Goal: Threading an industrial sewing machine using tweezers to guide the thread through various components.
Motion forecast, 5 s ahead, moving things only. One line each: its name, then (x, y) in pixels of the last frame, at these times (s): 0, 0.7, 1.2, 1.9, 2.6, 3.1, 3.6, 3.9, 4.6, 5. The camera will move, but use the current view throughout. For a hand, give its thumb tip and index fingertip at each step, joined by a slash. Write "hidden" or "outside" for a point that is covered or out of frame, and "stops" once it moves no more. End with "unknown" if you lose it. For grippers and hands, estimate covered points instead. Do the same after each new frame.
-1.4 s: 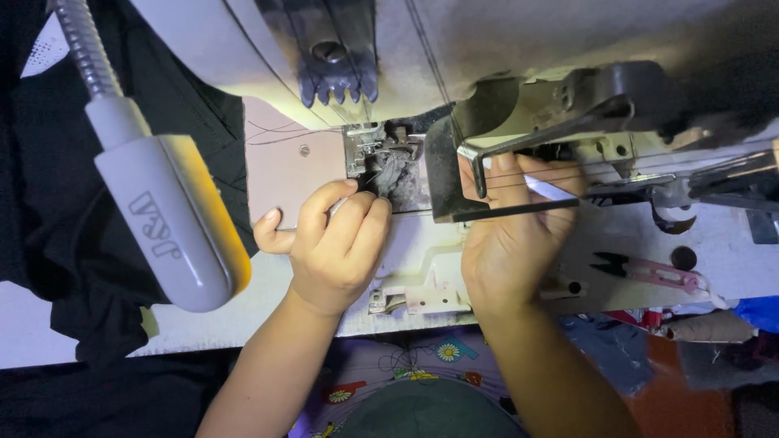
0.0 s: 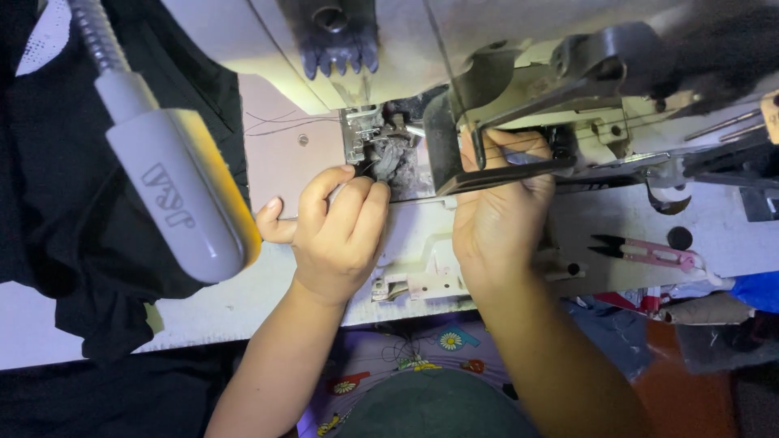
metal tweezers: (509, 156) (491, 177) (512, 239) (612, 336) (578, 351) (559, 358) (595, 352) (483, 241) (503, 247) (477, 251)
black sewing thread: (366, 170) (369, 180) hidden hidden hidden hidden (397, 342) (394, 303) (389, 231) (401, 229)
left hand: (370, 194)/(382, 194) (378, 204)/(389, 206) outside (496, 337)/(512, 293) (495, 348)/(464, 365) (468, 414)/(488, 349) (379, 299)/(389, 311) (404, 278)/(406, 294) (380, 247)/(387, 227) (388, 230)/(395, 239)
right hand: (479, 131)/(497, 141) (488, 162)/(507, 170) (458, 271)/(440, 241) (556, 322)/(554, 331) (470, 355)/(480, 361) (493, 344)/(485, 356) (502, 351)/(521, 328) (418, 274)/(427, 277) (422, 228)/(422, 231) (406, 238)/(407, 237)

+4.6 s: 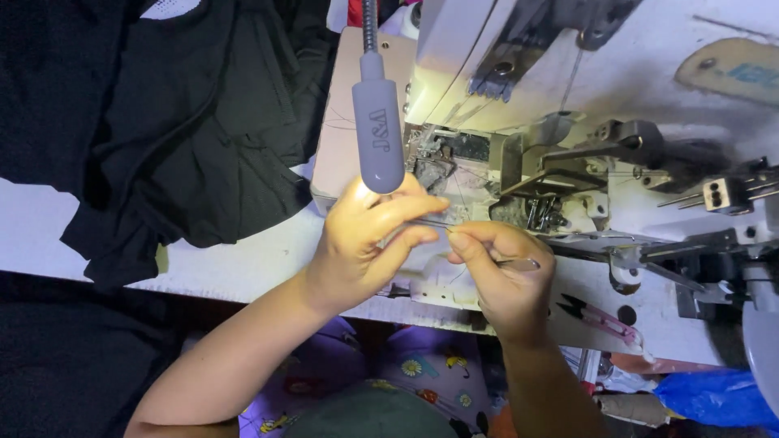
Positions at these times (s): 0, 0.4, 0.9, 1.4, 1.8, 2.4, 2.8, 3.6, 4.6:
metal tweezers: (511, 262) (492, 259) (572, 278) (502, 281) (553, 267) (529, 221) (529, 220) (529, 218) (513, 195)
black sewing thread: (433, 224) (441, 226) (428, 229) (436, 227) (430, 215) (456, 171) (454, 167) (455, 166) (452, 155)
left hand: (436, 226)/(443, 214) (435, 221)/(437, 230) (418, 216)/(422, 227) (426, 224)/(428, 232) (382, 210)/(396, 167) (408, 199)/(403, 171) (409, 193)/(403, 170) (407, 193)/(402, 170) (399, 199)/(398, 168)
right hand: (451, 233)/(450, 236) (438, 236)/(439, 236) (545, 269)/(548, 256) (519, 293)/(555, 304) (525, 247)/(553, 255) (519, 204)/(537, 219) (510, 195)/(533, 213) (509, 192)/(528, 208) (512, 181)/(523, 192)

